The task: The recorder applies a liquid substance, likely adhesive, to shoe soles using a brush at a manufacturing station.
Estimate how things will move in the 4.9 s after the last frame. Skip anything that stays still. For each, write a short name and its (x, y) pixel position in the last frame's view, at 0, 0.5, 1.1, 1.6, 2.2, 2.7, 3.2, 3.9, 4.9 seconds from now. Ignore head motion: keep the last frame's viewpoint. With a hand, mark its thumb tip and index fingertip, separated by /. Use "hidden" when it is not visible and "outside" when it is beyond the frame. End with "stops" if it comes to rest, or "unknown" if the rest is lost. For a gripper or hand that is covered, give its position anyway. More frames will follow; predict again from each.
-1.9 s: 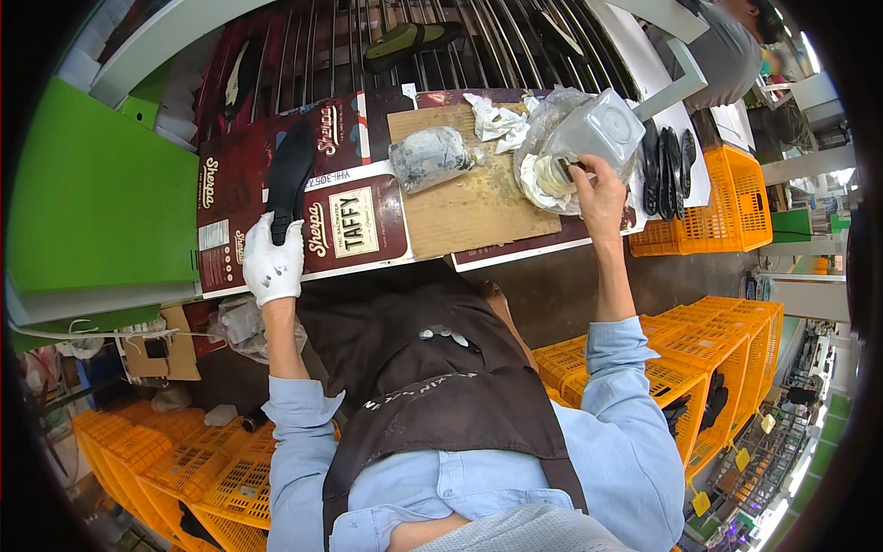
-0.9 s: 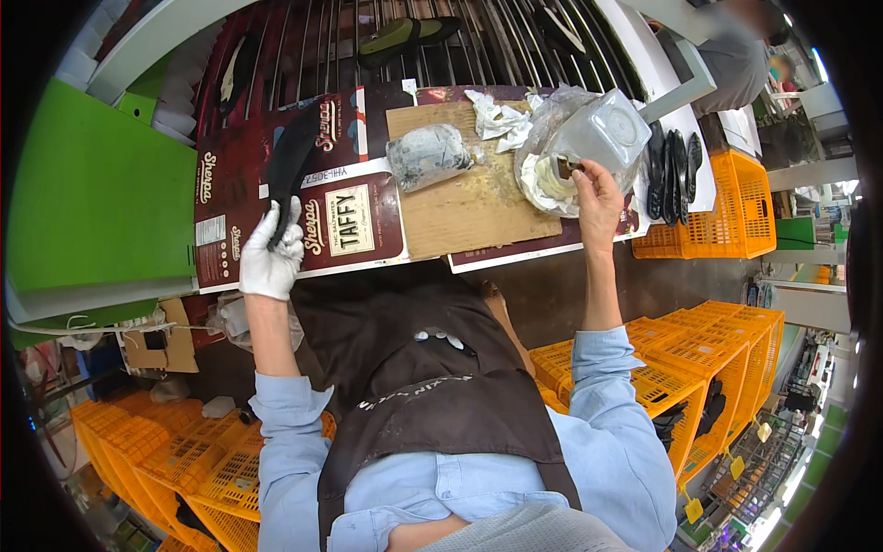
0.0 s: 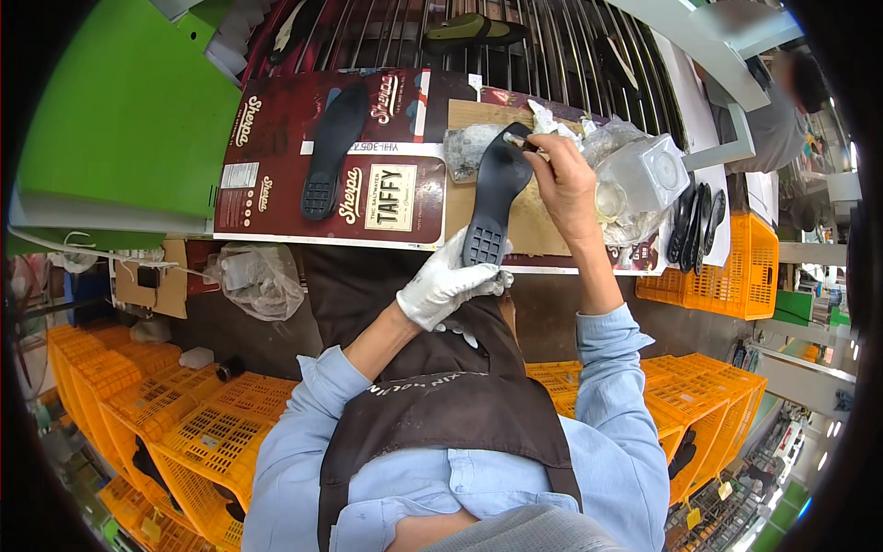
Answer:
small glue brush: (521, 142) (541, 163) (553, 134) (516, 140) (492, 145) (479, 186) (469, 173) (486, 189) (481, 240)
black shoe sole: (495, 197) (496, 196) (491, 198) (482, 199) (475, 199) (469, 207) (467, 206) (470, 194) (486, 198)
left hand: (492, 265)/(496, 233) (495, 267)/(497, 233) (483, 269)/(490, 234) (474, 269)/(479, 229) (465, 263)/(472, 225) (462, 254)/(472, 223) (459, 251)/(468, 216) (467, 256)/(472, 215) (427, 208)/(491, 206)
right hand: (533, 157)/(536, 140) (550, 164)/(552, 154) (555, 134)/(558, 124) (539, 120)/(540, 111) (508, 123)/(504, 116) (489, 156)/(481, 147) (477, 158)/(470, 150) (507, 195)/(506, 179) (504, 264)/(504, 249)

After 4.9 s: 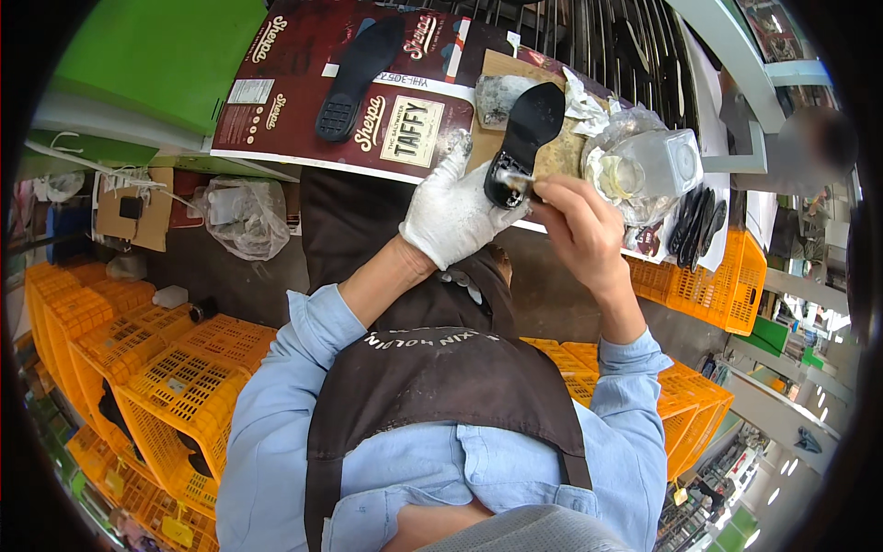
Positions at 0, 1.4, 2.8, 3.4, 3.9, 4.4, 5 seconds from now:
small glue brush: (517, 179) (545, 141) (530, 96) (509, 103) (525, 85) (591, 59) (591, 151)
black shoe sole: (524, 142) (532, 147) (511, 134) (505, 137) (507, 133) (499, 124) (429, 65)
left hand: (461, 142)/(527, 152) (472, 152)/(531, 166) (450, 162)/(480, 135) (444, 155)/(478, 132) (441, 155)/(472, 133) (417, 146)/(467, 132) (316, 102)/(391, 82)
right hand: (535, 209)/(542, 191) (572, 136)/(574, 128) (548, 80)/(544, 72) (524, 87)/(518, 78) (541, 70)/(539, 63) (617, 68)/(619, 57) (610, 155)/(603, 141)

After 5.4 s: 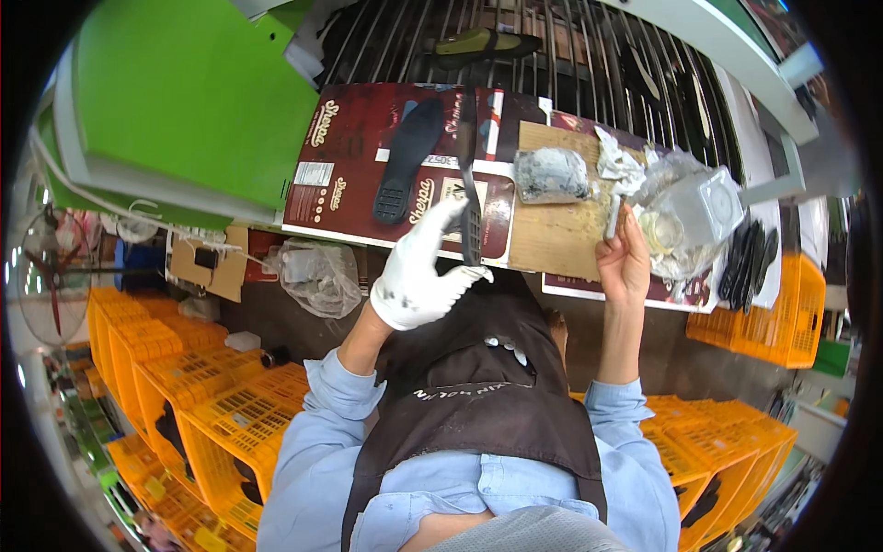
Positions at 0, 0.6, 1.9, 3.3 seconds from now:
small glue brush: (614, 218) (607, 212) (627, 243) (663, 226)
black shoe sole: (469, 179) (468, 177) outside hidden
black shoe sole: (407, 159) (407, 159) (417, 136) (405, 154)
left hand: (477, 271)/(458, 201) (472, 258)/(453, 194) (446, 166)/(438, 148) (405, 209)/(385, 183)
right hand: (630, 218)/(623, 202) (626, 218)/(618, 203) (638, 245)/(631, 236) (671, 227)/(678, 217)

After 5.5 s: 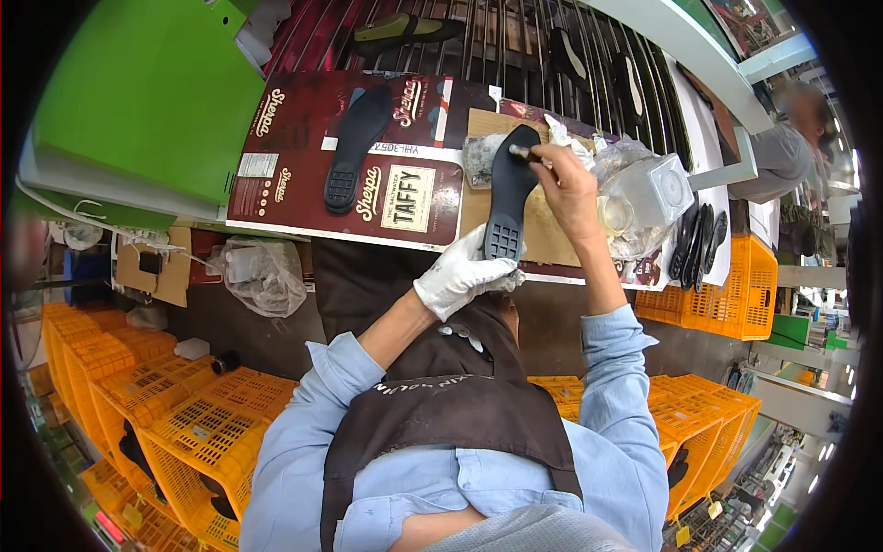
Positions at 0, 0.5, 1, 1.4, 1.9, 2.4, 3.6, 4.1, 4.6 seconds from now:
small glue brush: (524, 153) (560, 152) (531, 156) (556, 123) (516, 131) (486, 180) (470, 166) (492, 193) (481, 233)
black shoe sole: (509, 195) (510, 194) (500, 194) (495, 194) (486, 195) (477, 208) (471, 205) (481, 188) (489, 186)
left hand: (509, 262)/(514, 237) (507, 263)/(513, 238) (495, 260)/(501, 233) (484, 260)/(493, 230) (472, 257)/(479, 221) (472, 250)/(478, 216) (473, 248)/(477, 216) (426, 201)/(464, 195) (429, 199)/(486, 199)
right hand: (541, 166)/(544, 151) (561, 156)/(565, 148) (553, 141)/(554, 134) (562, 117)/(564, 111) (527, 114)/(526, 106) (496, 145)/(490, 139) (487, 160)/(484, 147) (511, 209)/(511, 192) (501, 253)/(499, 237)

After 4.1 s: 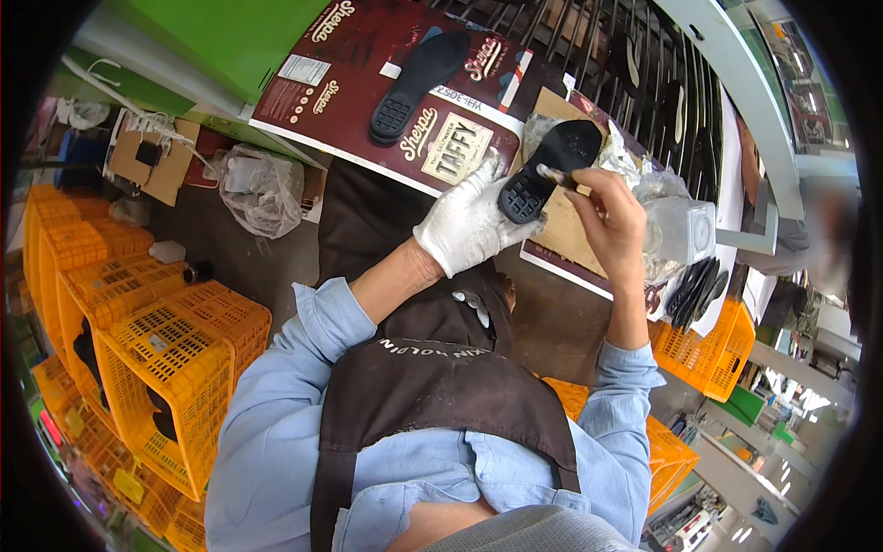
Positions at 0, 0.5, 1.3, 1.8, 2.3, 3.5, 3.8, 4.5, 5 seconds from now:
small glue brush: (557, 177) (536, 211) (509, 240) (555, 185) (607, 159) (606, 125) (594, 109) (545, 129) (567, 96)
left hand: (486, 161)/(528, 168) (489, 160)/(546, 181) (482, 156)/(551, 193) (492, 164)/(559, 193) (514, 189)/(556, 207) (488, 183)/(513, 170) (473, 178)/(506, 169) stops
right hand: (569, 199)/(577, 183) (548, 237)/(555, 222) (526, 249)/(531, 235) (577, 185)/(582, 177) (614, 160)/(620, 157) (617, 120)/(621, 115) (604, 104)/(604, 99) (560, 114)/(555, 106) (576, 93)/(576, 85)

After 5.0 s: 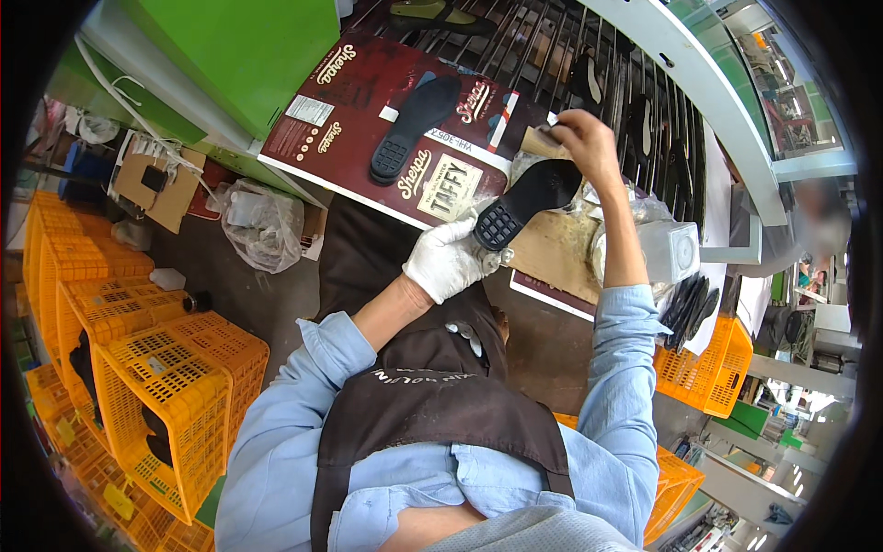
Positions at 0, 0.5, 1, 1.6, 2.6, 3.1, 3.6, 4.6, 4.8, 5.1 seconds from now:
small glue brush: (549, 134) (572, 162) (594, 171) (557, 183) (607, 236) (622, 287) (599, 271) (647, 271) (637, 261) (627, 256)
black shoe sole: (524, 203) (522, 204) (530, 207) (528, 209) (535, 211) (754, 72) (731, 58) hidden hidden hidden
left hand: (464, 216)/(494, 209) (466, 219)/(493, 211) (492, 246)/(508, 210) (494, 249)/(505, 210) (507, 262)/(516, 211) (766, 96)/(756, 87) (556, 168)/(556, 155) (405, 164)/(387, 134) (400, 159)/(384, 128) (397, 153)/(385, 137)
right hand: (557, 130)/(558, 122) (591, 153)/(593, 149) (604, 167)/(607, 164) (574, 176)/(577, 163) (621, 247)/(627, 236) (630, 291)/(634, 285) (614, 281)/(616, 272) (653, 272)/(662, 267) (643, 260)/(652, 257) (633, 254)/(641, 252)

